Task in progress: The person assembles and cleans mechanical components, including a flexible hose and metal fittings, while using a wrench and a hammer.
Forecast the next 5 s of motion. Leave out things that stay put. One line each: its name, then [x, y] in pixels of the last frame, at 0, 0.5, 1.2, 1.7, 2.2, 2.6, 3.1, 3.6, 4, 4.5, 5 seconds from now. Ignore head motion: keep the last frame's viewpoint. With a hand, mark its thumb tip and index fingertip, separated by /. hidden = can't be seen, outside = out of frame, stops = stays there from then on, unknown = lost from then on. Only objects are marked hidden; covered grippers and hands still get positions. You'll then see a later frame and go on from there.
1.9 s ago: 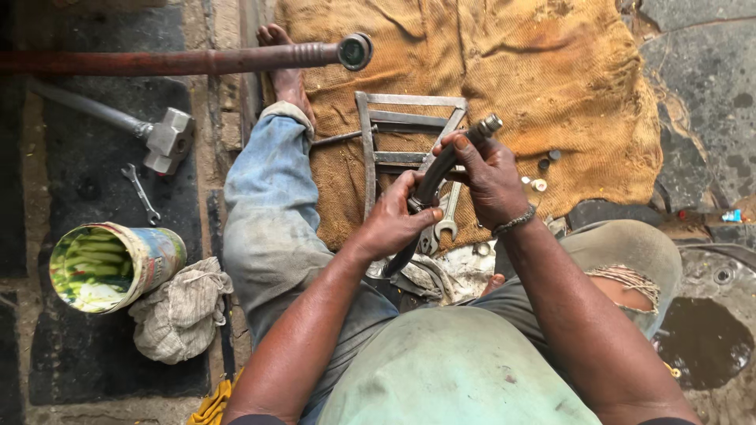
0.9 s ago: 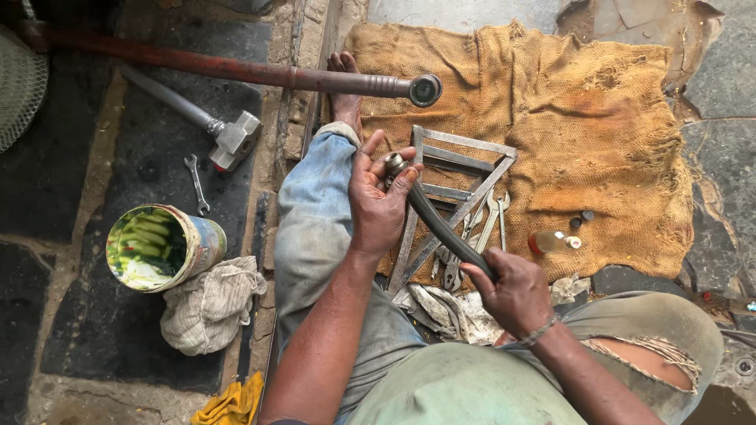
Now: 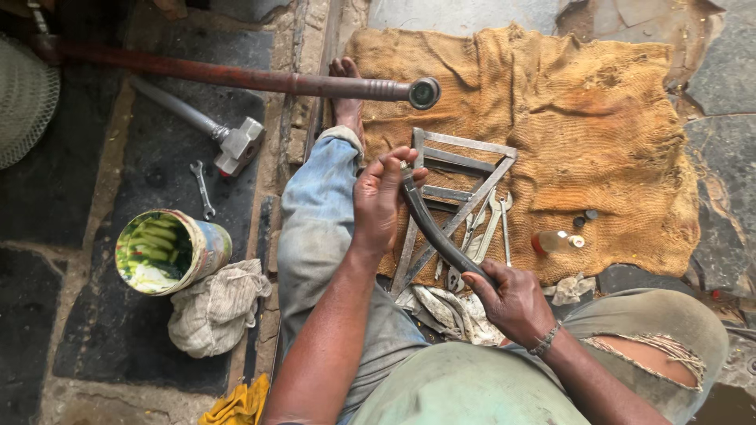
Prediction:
black flexible hose with metal fittings: [452, 254] [478, 267] [484, 256] [552, 291] [539, 305] [485, 293] [396, 243] [392, 243] [398, 238] [376, 232] [361, 233]
large open-end wrench: [488, 233] [488, 233] [488, 233] [488, 233] [488, 233] [488, 233] [488, 233] [488, 233] [488, 233] [496, 238] [471, 288]
left hand: [398, 165]/[404, 149] [430, 177]/[425, 174] [426, 173]/[439, 182] [471, 244]/[486, 210] [469, 268]/[503, 250] [494, 291]/[495, 235] [406, 243]/[410, 220] [414, 237]/[406, 232] [417, 235]/[409, 233] [395, 215]/[391, 222] [397, 203]/[395, 216]
right hand: [466, 276]/[477, 285] [492, 285]/[495, 291] [478, 268]/[476, 261] [572, 302]/[556, 320] [558, 305]/[526, 290] [504, 255]/[474, 236] [503, 223]/[513, 217] [496, 244]/[503, 245] [469, 262]/[489, 261] [465, 261]/[469, 263] [491, 315]/[481, 302]

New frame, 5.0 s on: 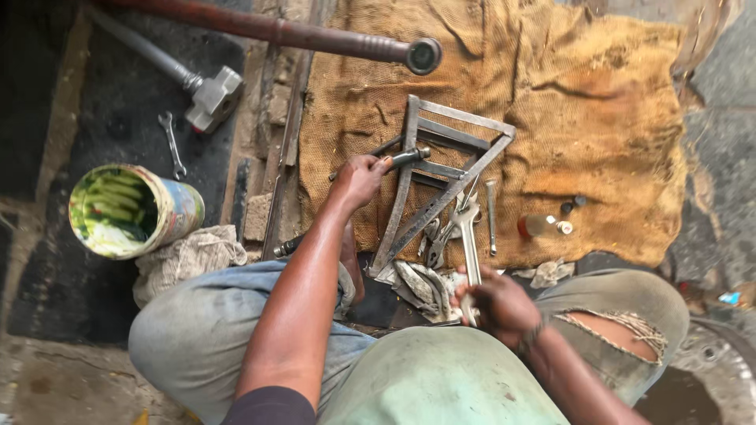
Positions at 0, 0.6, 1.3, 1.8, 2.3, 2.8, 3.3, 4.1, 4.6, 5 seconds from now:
black flexible hose with metal fittings: [345, 191] [359, 196] [356, 194] [359, 189] [353, 185] [344, 161] [156, 299] [170, 317] [169, 309] [348, 240]
large open-end wrench: [470, 257] [451, 227] [468, 185] [432, 206] [427, 205] [498, 236] [482, 230] hidden hidden [480, 226]
steel sledge hammer: [183, 76] [183, 76] [183, 76] [183, 76] [183, 76] [183, 76] [183, 76] [188, 117] [384, 281] [576, 252]
left hand: [386, 163]/[382, 177] [398, 170]/[395, 167] [391, 170]/[390, 173] [394, 163]/[390, 167] [389, 166]/[388, 171] [368, 121]/[372, 118] [79, 303]/[130, 254] [116, 322]/[178, 274] [113, 311]/[158, 252] [361, 208]/[371, 190]
right hand: [470, 281]/[461, 268] [475, 265]/[469, 261] [491, 227]/[482, 229] [459, 240]/[456, 241] [447, 234]/[448, 239] [477, 253]/[473, 256] [480, 235]/[489, 233] [232, 159]/[208, 147] [404, 294]/[401, 247] [545, 226]/[544, 228]

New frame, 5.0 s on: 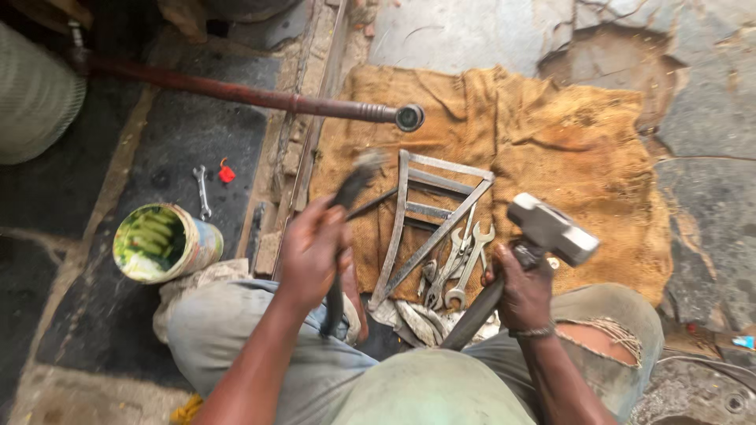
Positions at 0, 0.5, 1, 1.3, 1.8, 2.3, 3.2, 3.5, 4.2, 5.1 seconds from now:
black flexible hose with metal fittings: [331, 242] [347, 225] [345, 225] [345, 224] [350, 227] [348, 224] [352, 231] [348, 225] [354, 239] [374, 221]
steel sledge hammer: [520, 260] [489, 228] [449, 185] [437, 203] [452, 220] [563, 155] [518, 201] [450, 185] [419, 239] [480, 260]
left hand: [341, 215]/[351, 205] [384, 200]/[382, 204] [384, 198]/[385, 194] [386, 199]/[387, 197] [387, 205]/[386, 199] [386, 200]/[387, 197] [384, 203]/[383, 214] [390, 203]/[381, 201] [384, 197]/[379, 191] [403, 189]/[408, 191]
right hand: [498, 244]/[500, 248] [470, 216]/[471, 226] [429, 179]/[425, 189] [420, 193]/[421, 201] [433, 221]/[435, 219] [470, 160]/[465, 159] [435, 202]/[435, 207] [430, 185]/[430, 190] [393, 230]/[398, 208] [475, 256]/[483, 257]

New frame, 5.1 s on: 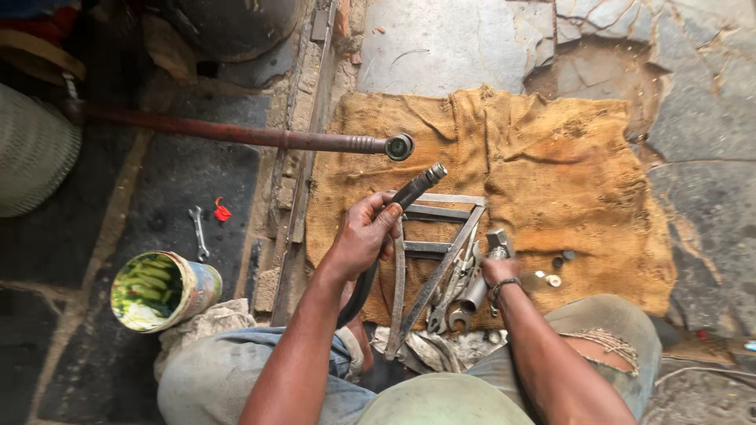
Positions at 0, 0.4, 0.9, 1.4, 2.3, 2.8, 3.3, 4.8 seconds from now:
black flexible hose with metal fittings: [372, 242] [381, 245] [395, 305] [411, 336] [419, 335] [407, 309] [391, 307] [418, 316]
steel sledge hammer: [489, 267] [471, 275] [488, 254] stops
left hand: [398, 208]/[403, 209] [419, 227]/[413, 218] [432, 278]/[423, 269] [460, 342]/[462, 341] [453, 323]/[447, 317] [430, 292]/[430, 292] [438, 303]/[437, 299] [466, 317]/[468, 319]
right hand: [483, 264]/[491, 264] [493, 228]/[493, 229] [419, 253]/[433, 268] [445, 311]/[467, 315] [479, 289]/[464, 320] [460, 288]/[452, 300] [469, 298]/[468, 316] [485, 337]/[490, 332]

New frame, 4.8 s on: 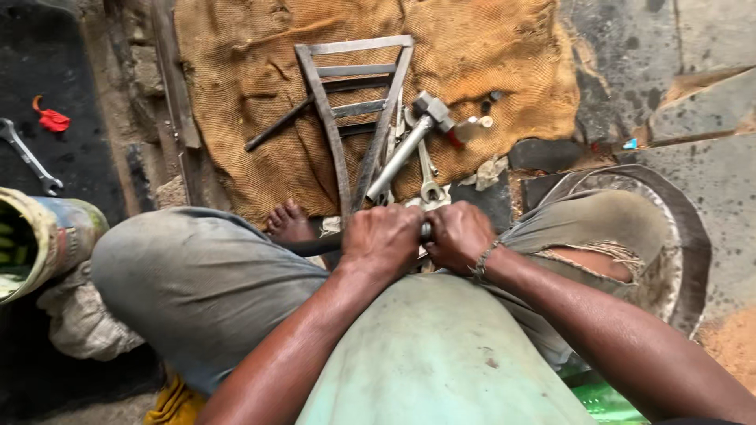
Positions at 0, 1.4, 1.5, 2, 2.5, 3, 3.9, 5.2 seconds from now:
black flexible hose with metal fittings: [348, 240] [338, 250] [338, 254] [335, 241] [335, 245] [336, 256] [333, 243] [347, 176]
left hand: [405, 226]/[406, 226] [404, 235]/[404, 233] [407, 240]/[407, 237] [405, 228]/[404, 229] [404, 230]/[401, 231] [413, 244]/[412, 238] [408, 230]/[396, 226] [232, 151]/[250, 148]
right hand: [426, 237]/[429, 229] [426, 234]/[436, 261] [423, 247]/[440, 249] [422, 239]/[431, 266] [422, 236]/[426, 264] [422, 262]/[436, 238] [412, 228]/[414, 235] [450, 210]/[450, 182]

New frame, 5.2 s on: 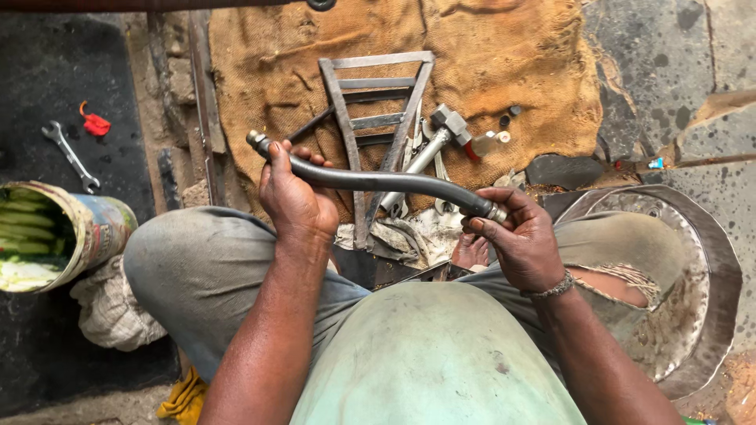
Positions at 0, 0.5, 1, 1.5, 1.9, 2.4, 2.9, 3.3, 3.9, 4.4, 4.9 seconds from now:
black flexible hose with metal fittings: [378, 181] [388, 176] [494, 147] [410, 215] [393, 200] [389, 195] stops
small bottle of amber liquid: [480, 145] [480, 145] [480, 145] [480, 145] [480, 145] [496, 149] [491, 99] [455, 109] [432, 114] [427, 114] [422, 116]
left hand: [272, 148]/[288, 146] [288, 149]/[296, 152] [378, 153]/[371, 188] [445, 213]/[438, 196] [416, 185]/[409, 175] [412, 181]/[406, 190] [417, 170]/[411, 185] [417, 166]/[411, 174] [421, 163]/[411, 165] stops
right hand: [475, 222]/[477, 195] [493, 210]/[503, 184] [622, 152]/[623, 147] [473, 181]/[470, 144] [500, 157]/[533, 140] [491, 154]/[510, 151] [484, 125]/[497, 86] [482, 116]/[475, 91] [488, 108]/[470, 90] stops

